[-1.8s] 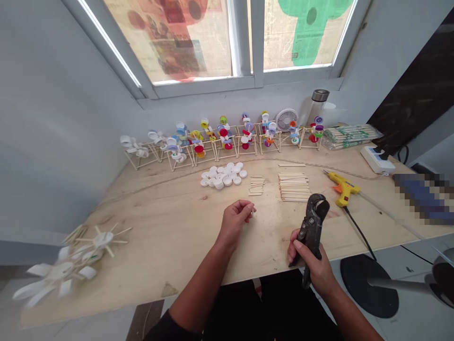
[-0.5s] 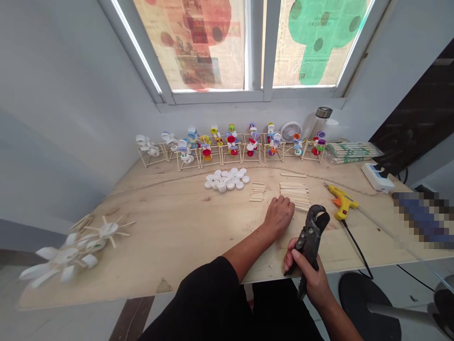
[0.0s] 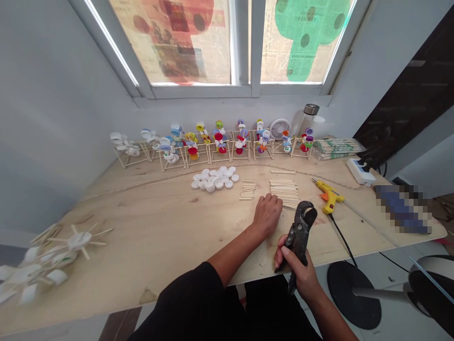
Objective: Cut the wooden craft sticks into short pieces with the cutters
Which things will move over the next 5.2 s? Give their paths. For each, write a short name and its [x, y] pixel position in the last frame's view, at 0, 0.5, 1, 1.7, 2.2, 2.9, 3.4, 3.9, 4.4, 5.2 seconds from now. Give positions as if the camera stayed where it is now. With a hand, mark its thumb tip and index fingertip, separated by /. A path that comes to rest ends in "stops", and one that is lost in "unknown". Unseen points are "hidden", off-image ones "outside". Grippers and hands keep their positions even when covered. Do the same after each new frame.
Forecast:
black cutters: [298, 240] [299, 239] [299, 241] [301, 247] [304, 257] [306, 258] [309, 258] [271, 247] [267, 248] [270, 255]
short wooden stick: hidden hidden hidden hidden hidden hidden hidden [243, 278] [237, 291] [240, 276]
long wooden stick: hidden hidden hidden [224, 234] [225, 232] [227, 235] [226, 243] [246, 273] [242, 283] [245, 268]
left hand: [279, 207]/[279, 208] [281, 208]/[280, 210] [277, 213]/[278, 217] [225, 236]/[223, 236] [224, 245]/[222, 239] [226, 247]/[225, 238] [231, 253]/[228, 244] [240, 288]/[243, 277] [241, 285]/[244, 279] [240, 283]/[241, 279]
right hand: [284, 247]/[279, 245] [284, 247]/[279, 246] [284, 248]/[280, 246] [285, 253]/[283, 249] [288, 260]/[285, 253] [289, 261]/[286, 254] [290, 263]/[287, 255] [251, 268]/[252, 258] [248, 267]/[250, 269] [250, 271]/[251, 268]

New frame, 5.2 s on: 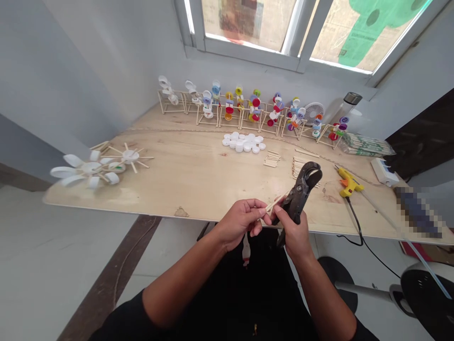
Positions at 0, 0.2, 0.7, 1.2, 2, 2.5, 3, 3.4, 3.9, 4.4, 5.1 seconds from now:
black cutters: [297, 199] [303, 215] [279, 233] [277, 227] [274, 230] [273, 231] [272, 230] [273, 228] [275, 226] [277, 222] [273, 225]
short wooden stick: [270, 207] [260, 204] [262, 203] [265, 207] [266, 209] [270, 209] [271, 208] [266, 203] [261, 197] [256, 192] hidden
long wooden stick: [275, 203] [269, 196] [272, 198] [278, 204] [279, 208] [282, 208] [284, 209] [283, 207] [280, 206] [277, 203] [276, 204]
left hand: [270, 210]/[268, 212] [263, 204]/[261, 204] [264, 205]/[264, 207] [263, 208]/[268, 213] [265, 210]/[266, 215] [271, 211]/[268, 215] [273, 211]/[271, 216] [271, 209]/[271, 213] [269, 211]/[270, 211] [262, 194]/[254, 196] [265, 208]/[266, 210]
right hand: [277, 207]/[277, 207] [283, 223]/[282, 216] [268, 249]/[266, 239] [267, 245]/[264, 234] [267, 244]/[264, 235] [267, 243]/[268, 243] [268, 244]/[269, 243] [271, 239]/[271, 241] [269, 236]/[267, 242] [266, 233]/[270, 246] [262, 239]/[264, 247]

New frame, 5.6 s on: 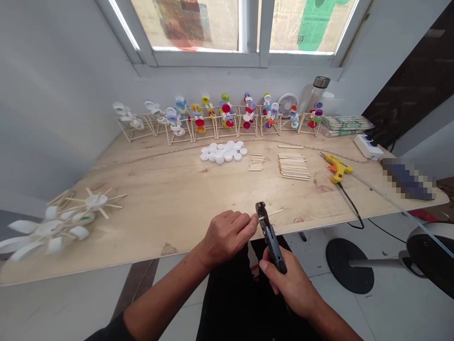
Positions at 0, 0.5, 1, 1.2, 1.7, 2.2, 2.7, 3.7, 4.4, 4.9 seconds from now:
left hand: [253, 225]/[258, 220] [249, 227]/[257, 222] [250, 229]/[257, 228] [251, 229]/[257, 233] [250, 229]/[255, 227] [252, 230]/[258, 227] [254, 230]/[259, 237] [256, 229]/[260, 236] [254, 228]/[259, 230] [253, 230]/[259, 227]
right hand: [262, 262]/[265, 268] [264, 264]/[266, 267] [264, 262]/[266, 265] [263, 260]/[266, 262] [260, 256]/[266, 263] [263, 259]/[266, 258] [262, 261]/[266, 262] [263, 259]/[268, 263] [263, 258]/[265, 254] [262, 258]/[265, 258]

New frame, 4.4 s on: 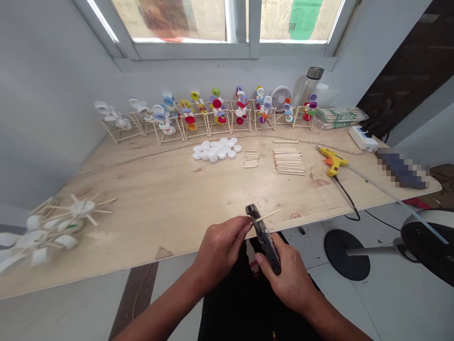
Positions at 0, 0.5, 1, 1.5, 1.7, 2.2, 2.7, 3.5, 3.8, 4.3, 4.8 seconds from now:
black cutters: [264, 239] [264, 239] [264, 236] [263, 221] [259, 211] [255, 197] [255, 198] [251, 197] [250, 196] [273, 191] [306, 175]
long wooden stick: [265, 216] [264, 217] [264, 214] [261, 198] [258, 189] [252, 176] [252, 176] [238, 180] [238, 182] [234, 179] [239, 179]
left hand: [249, 228]/[255, 229] [249, 230]/[255, 226] [249, 226]/[252, 223] [246, 210]/[249, 209] [243, 201]/[247, 198] [240, 185]/[243, 187] [240, 184]/[243, 185] [236, 186]/[239, 184] [237, 187]/[240, 187] [234, 180]/[237, 182] [242, 182]/[244, 184]
right hand: [260, 256]/[262, 253] [259, 257]/[263, 256] [259, 252]/[264, 258] [260, 238]/[264, 237] [257, 227]/[263, 230] [253, 211]/[257, 215] [253, 209]/[254, 213] [253, 210]/[256, 214] [253, 209]/[256, 213] [264, 200]/[264, 204] [299, 185]/[288, 183]

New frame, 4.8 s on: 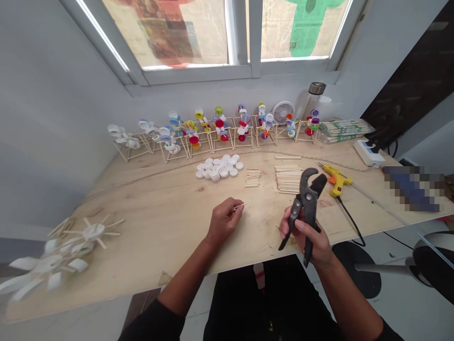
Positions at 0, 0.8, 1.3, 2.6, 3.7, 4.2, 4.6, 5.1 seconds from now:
black cutters: [305, 210] [319, 220] [300, 220] [305, 221] [301, 220] stops
short cut piece of wooden stick: [279, 228] [284, 227] hidden [252, 186] stops
long wooden stick: hidden hidden hidden [291, 193] [264, 207] [267, 208] stops
left hand: [243, 209]/[244, 210] [279, 226]/[278, 228] [248, 184]/[248, 185] [281, 195]/[283, 195] [250, 213]/[254, 211] [258, 208]/[261, 210] [248, 211]/[257, 206] [255, 211]/[257, 213]
right hand: [297, 222]/[287, 216] [313, 229]/[302, 224] [293, 227]/[285, 225] [297, 227]/[289, 224] [294, 231]/[285, 225] stops

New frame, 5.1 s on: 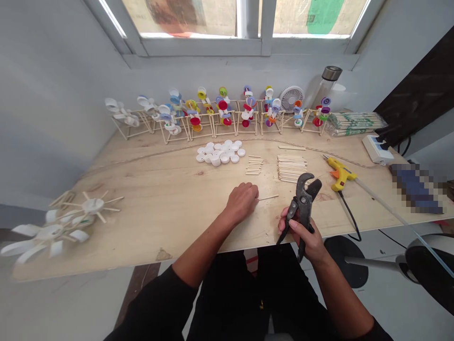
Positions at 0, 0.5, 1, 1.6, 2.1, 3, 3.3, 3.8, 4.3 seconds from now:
black cutters: [301, 209] [301, 210] [301, 210] [301, 210] [301, 210] [280, 211] [281, 213] [285, 216] [280, 214]
short wooden stick: hidden hidden hidden [247, 190] [247, 190] [256, 215] [258, 217] [241, 201] [249, 215]
long wooden stick: [266, 198] [268, 200] [254, 183] [248, 184] [248, 184] [252, 205] [254, 207] [240, 195] [244, 203]
left hand: [254, 199]/[256, 201] [255, 201]/[260, 204] [253, 197]/[253, 195] [248, 199]/[248, 200] [249, 199]/[249, 203] [265, 216]/[262, 225] [265, 214]/[268, 223] [248, 205]/[247, 212] [251, 210]/[256, 214]
right hand: [291, 221]/[284, 214] [290, 222]/[283, 215] [291, 223]/[284, 216] [291, 222]/[283, 216] [291, 222]/[284, 216] [263, 220]/[264, 221] [262, 222]/[264, 225] [268, 224]/[269, 219] [263, 224]/[263, 221]

